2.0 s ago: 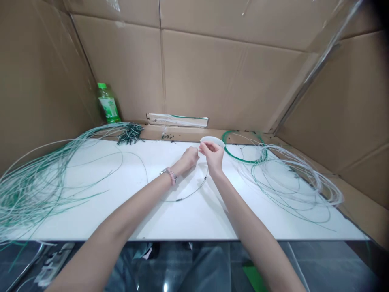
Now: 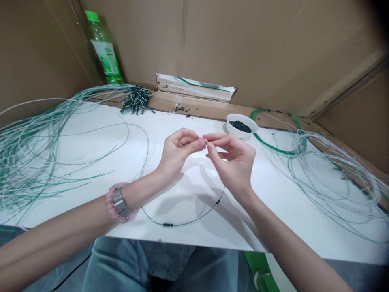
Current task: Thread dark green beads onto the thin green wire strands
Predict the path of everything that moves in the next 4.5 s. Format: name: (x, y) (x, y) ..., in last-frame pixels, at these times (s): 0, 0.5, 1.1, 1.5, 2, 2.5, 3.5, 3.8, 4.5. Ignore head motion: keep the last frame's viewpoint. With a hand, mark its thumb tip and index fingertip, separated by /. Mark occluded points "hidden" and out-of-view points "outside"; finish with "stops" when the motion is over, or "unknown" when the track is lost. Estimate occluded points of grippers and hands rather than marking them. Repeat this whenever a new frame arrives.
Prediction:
left hand: (207, 141)/(198, 141) (206, 139)/(197, 140) (204, 138)/(195, 138) (206, 140)/(197, 140) (206, 141)/(195, 138) (205, 140)/(184, 135) stops

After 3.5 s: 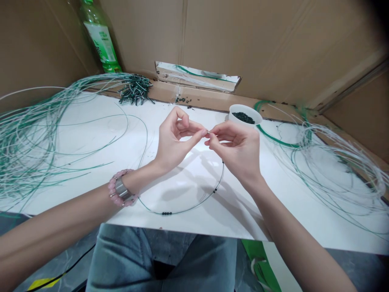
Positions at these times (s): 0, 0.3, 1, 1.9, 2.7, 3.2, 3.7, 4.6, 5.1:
thin green wire strand with dark beads: (167, 213) (166, 214) (168, 211) (167, 213) (167, 213) (168, 212) (169, 212) (169, 213) (178, 207)
left hand: (209, 133)/(186, 127) (209, 135)/(186, 129) (209, 136)/(186, 127) (206, 132)/(187, 124) (207, 132)/(183, 125) (210, 133)/(185, 124) (206, 131)/(186, 127) (203, 135)/(197, 134) (202, 131)/(189, 122)

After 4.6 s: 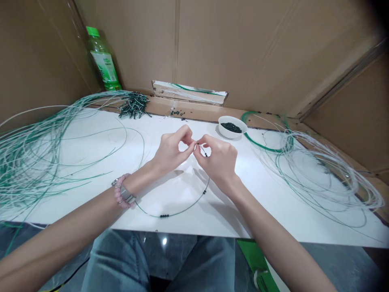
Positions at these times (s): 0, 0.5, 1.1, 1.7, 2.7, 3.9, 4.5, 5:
thin green wire strand with dark beads: (165, 216) (173, 211) (193, 187) (194, 189) (168, 207) stops
left hand: (193, 144)/(188, 144) (193, 141)/(181, 133) (206, 139)/(204, 138) (214, 139)/(214, 139) (200, 140)/(195, 135) (200, 142)/(196, 138) (199, 142)/(197, 141) (198, 146)/(193, 144)
right hand: (198, 146)/(198, 148) (197, 142)/(195, 142) (233, 117)/(229, 121) (226, 121)/(223, 125) (202, 143)/(204, 146) (202, 140)/(202, 144) (204, 138)/(202, 141) (204, 146)/(199, 146)

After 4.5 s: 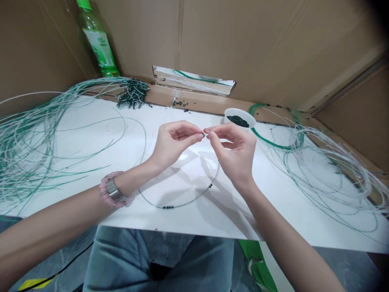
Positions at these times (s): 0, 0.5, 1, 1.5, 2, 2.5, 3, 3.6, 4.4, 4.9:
thin green wire strand with dark beads: (168, 207) (167, 208) (167, 207) (163, 211) (167, 206) (166, 208) (168, 205) (177, 196) (178, 193) (182, 193)
left hand: (204, 137)/(201, 135) (202, 141)/(197, 139) (200, 140)/(197, 139) (195, 136)/(191, 136) (195, 130)/(186, 128) (194, 131)/(186, 127) (193, 127)/(183, 123) (202, 139)/(205, 136) (189, 128)/(193, 126) (179, 119)/(183, 116)
right hand: (210, 132)/(207, 136) (209, 141)/(204, 141) (205, 138)/(200, 142) (205, 141)/(202, 141) (200, 140)/(200, 142) (199, 138)/(197, 139) (201, 140)/(202, 143) (213, 126)/(210, 130) (206, 133)/(200, 133) (205, 145)/(197, 141)

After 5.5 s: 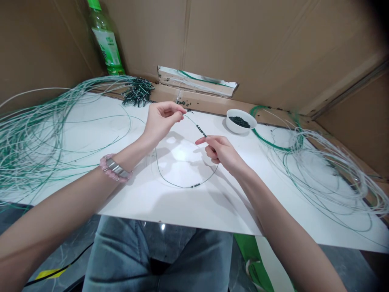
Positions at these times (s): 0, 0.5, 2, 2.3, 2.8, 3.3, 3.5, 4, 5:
thin green wire strand with dark beads: (195, 186) (195, 183) (194, 179) (180, 194) (174, 199) (172, 205) (171, 205) (172, 206) (180, 190)
left hand: (181, 116)/(186, 113) (179, 114)/(183, 112) (193, 117)/(190, 118) (197, 126)/(196, 127) (202, 134)/(203, 132) (202, 135)/(203, 136) (201, 137)/(204, 136) (201, 135)/(209, 138) (159, 202)/(167, 181)
right hand: (206, 140)/(199, 145) (205, 140)/(207, 143) (204, 132)/(202, 138) (203, 132)/(199, 135) (206, 132)/(205, 134) (202, 134)/(203, 135) (203, 134)/(204, 135) (207, 132)/(207, 131) (235, 116)/(230, 120)

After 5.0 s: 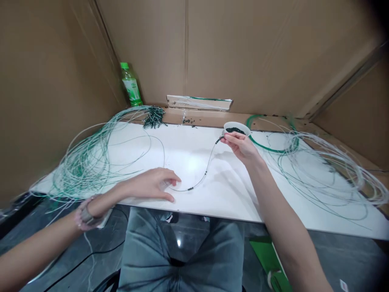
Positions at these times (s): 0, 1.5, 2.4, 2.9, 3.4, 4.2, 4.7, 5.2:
thin green wire strand with dark beads: (190, 188) (160, 155) (116, 128) (98, 117) (100, 120) hidden hidden hidden
left hand: (176, 196)/(181, 183) (122, 143)/(103, 146) unknown
right hand: (228, 129)/(225, 133) (194, 172)/(190, 175) unknown

